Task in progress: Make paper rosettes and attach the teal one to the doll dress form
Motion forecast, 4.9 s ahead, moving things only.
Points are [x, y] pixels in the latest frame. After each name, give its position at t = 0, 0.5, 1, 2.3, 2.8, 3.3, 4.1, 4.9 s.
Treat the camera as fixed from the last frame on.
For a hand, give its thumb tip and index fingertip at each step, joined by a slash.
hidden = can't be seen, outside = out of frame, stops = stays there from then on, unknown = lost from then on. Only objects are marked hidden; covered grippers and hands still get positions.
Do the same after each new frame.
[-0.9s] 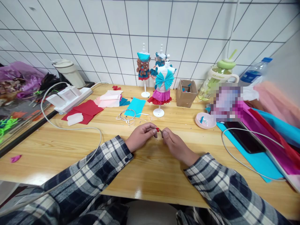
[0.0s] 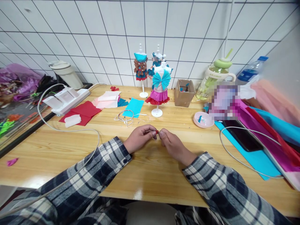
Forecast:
black thread snips: [160, 133] [163, 128] [172, 129] [169, 130] [174, 127] [175, 128] [169, 131] [160, 136]
left hand: [158, 133]/[157, 134] [158, 134]/[157, 132] [157, 131]/[155, 130] [160, 138]/[158, 138] [156, 131]/[155, 129] [158, 132]/[159, 127] [160, 138]/[160, 137] [157, 134]/[157, 134]
right hand: [160, 132]/[162, 141] [163, 129]/[163, 136] [162, 131]/[162, 133] [160, 134]/[163, 131] [162, 131]/[170, 131] [162, 129]/[172, 131] [159, 137]/[161, 136] [160, 134]/[161, 142]

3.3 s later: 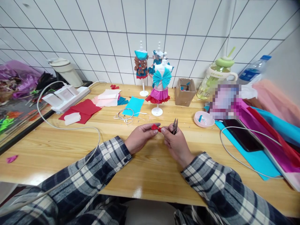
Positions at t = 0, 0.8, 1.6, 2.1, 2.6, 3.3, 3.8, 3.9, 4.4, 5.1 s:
small red pleated paper rosette: [157, 128] [158, 136] [157, 131] [157, 132] [157, 132] [156, 137] [157, 130] [155, 131] [156, 130] [157, 129]
black thread snips: [175, 127] [169, 130] [159, 135] [158, 136] [157, 136] [168, 131] [167, 132] [167, 132] [166, 133] [166, 129]
left hand: [158, 131]/[159, 125] [160, 137]/[160, 136] [157, 133]/[157, 133] [158, 135]/[158, 135] [158, 135]/[157, 136] [159, 134]/[159, 138] [156, 128]/[158, 136] [154, 126]/[158, 133] [157, 130]/[156, 131] [157, 130]/[156, 130]
right hand: [162, 128]/[172, 130] [159, 136]/[160, 134] [160, 133]/[161, 141] [158, 133]/[161, 143] [158, 133]/[160, 143] [159, 133]/[161, 133] [158, 134]/[160, 136] [159, 134]/[160, 136] [156, 135]/[158, 134] [155, 132]/[157, 133]

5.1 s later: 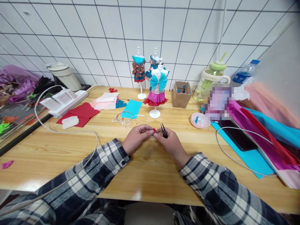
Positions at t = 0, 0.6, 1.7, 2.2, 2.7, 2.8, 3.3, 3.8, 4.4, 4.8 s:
small red pleated paper rosette: [155, 131] [158, 127] [156, 131] [154, 135] [152, 140] [151, 136] [157, 140] [156, 136] stops
black thread snips: [164, 131] [170, 128] [166, 129] [165, 131] stops
left hand: [155, 132]/[154, 132] [155, 132]/[155, 132] [156, 134]/[154, 136] [160, 139]/[154, 141] [159, 145]/[152, 145] [159, 142]/[151, 143] [159, 142]/[158, 142] [158, 138]/[156, 140] [158, 141]/[156, 142] [158, 143]/[157, 143]
right hand: [154, 134]/[155, 135] [160, 129]/[163, 130] [159, 133]/[161, 134] [158, 135]/[158, 136] [154, 136]/[154, 137] [154, 136]/[153, 134] [156, 136]/[155, 135] [157, 136]/[157, 139] [156, 135]/[157, 139] [158, 138]/[158, 140]

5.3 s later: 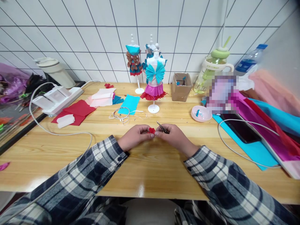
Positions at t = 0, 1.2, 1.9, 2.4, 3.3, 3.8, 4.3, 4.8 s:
black thread snips: [163, 129] [161, 130] [156, 137] [156, 137] [155, 135] [155, 138] stops
left hand: [157, 136]/[155, 137] [151, 130]/[150, 130] [151, 132]/[150, 133] [152, 132]/[151, 132] [151, 132]/[151, 133] [152, 137]/[151, 138] stops
right hand: [155, 133]/[156, 135] [161, 126]/[158, 136] [154, 133]/[160, 144] [154, 133]/[160, 144] [156, 133]/[158, 145] [154, 137]/[157, 147] stops

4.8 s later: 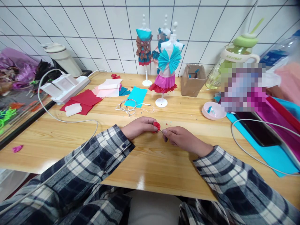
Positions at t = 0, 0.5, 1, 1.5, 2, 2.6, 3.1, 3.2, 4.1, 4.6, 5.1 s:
black thread snips: [163, 133] [163, 134] [163, 135] [164, 131] [164, 132] [164, 132] [164, 132] [163, 132] [162, 133] [163, 133] [171, 127]
right hand: [162, 131]/[165, 142] [161, 132]/[166, 144] [161, 133]/[167, 144] [162, 129]/[166, 139] [162, 129]/[168, 141] [162, 129]/[168, 141] [161, 129]/[169, 142] [162, 129]/[169, 142] [161, 132]/[167, 142] [161, 132]/[170, 142] [160, 131]/[160, 130]

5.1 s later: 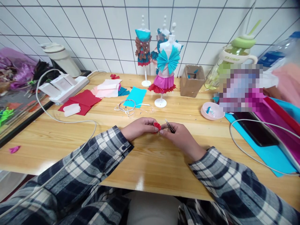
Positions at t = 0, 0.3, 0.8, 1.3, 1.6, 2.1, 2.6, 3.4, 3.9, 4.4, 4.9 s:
small red pleated paper rosette: [157, 126] [157, 125] [158, 126] [158, 125] [158, 126] [162, 126] [160, 126] [157, 118] [158, 120] stops
black thread snips: [170, 128] [173, 125] [171, 126] [170, 127] [172, 125] [175, 123] [175, 124] [163, 128] [163, 129] stops
left hand: [160, 130]/[159, 131] [160, 129]/[158, 129] [161, 130]/[159, 130] [160, 129]/[160, 129] [160, 131]/[159, 132] [163, 132]/[165, 128] [164, 132]/[163, 132] [159, 120]/[159, 123] [159, 122]/[157, 126] stops
right hand: [159, 131]/[159, 130] [163, 130]/[162, 131] [161, 130]/[161, 131] [162, 131]/[161, 132] [163, 125]/[163, 131] [164, 124]/[166, 127] [163, 124]/[166, 128] [164, 126]/[161, 133] [164, 125]/[162, 135] [163, 126]/[162, 136] [162, 128]/[164, 137]

